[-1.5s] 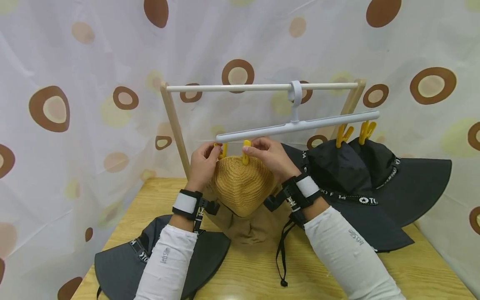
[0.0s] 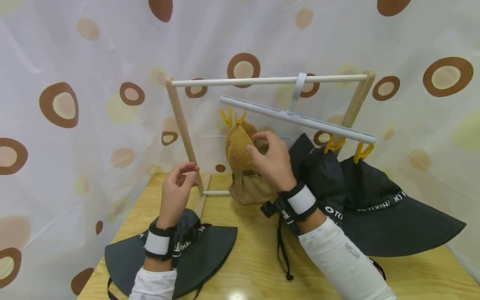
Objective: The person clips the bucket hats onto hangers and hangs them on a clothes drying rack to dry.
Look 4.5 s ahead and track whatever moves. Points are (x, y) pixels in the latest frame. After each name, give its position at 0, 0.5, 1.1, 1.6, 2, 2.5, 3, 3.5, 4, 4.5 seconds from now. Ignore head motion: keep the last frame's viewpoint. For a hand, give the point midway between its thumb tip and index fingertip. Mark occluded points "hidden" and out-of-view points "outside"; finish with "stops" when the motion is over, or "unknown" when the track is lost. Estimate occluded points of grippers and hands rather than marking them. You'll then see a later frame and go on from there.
dark grey bucket hat: (180, 248) (180, 248) (180, 248) (173, 247) (176, 247) (177, 248) (181, 247) (187, 249) (196, 252) hidden
left hand: (203, 167) (172, 184) (164, 195) (175, 204) (175, 213) (174, 209) (178, 202) (178, 203) (182, 212) unknown
right hand: (255, 143) (225, 162) (191, 198) (194, 211) (197, 219) (199, 209) (204, 201) (202, 203) (210, 205) unknown

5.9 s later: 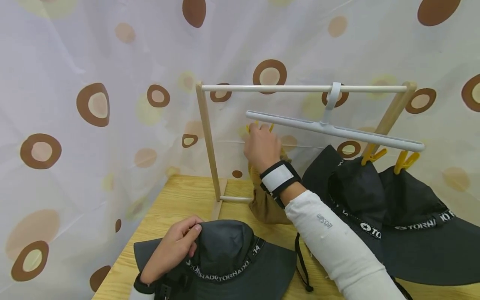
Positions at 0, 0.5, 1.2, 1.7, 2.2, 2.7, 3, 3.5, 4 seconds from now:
dark grey bucket hat: (221, 260) (223, 266) (225, 255) (247, 262) (260, 249) (275, 234) (275, 227) (267, 217) hidden
pale blue hanger with yellow clips: (325, 128) (331, 129) (335, 129) (336, 129) (335, 129) (335, 130) (336, 129) (336, 129) hidden
left hand: (212, 226) (209, 231) (211, 218) (242, 223) (256, 202) (267, 190) (270, 183) (266, 172) unknown
right hand: (255, 133) (253, 150) (261, 158) (264, 152) stops

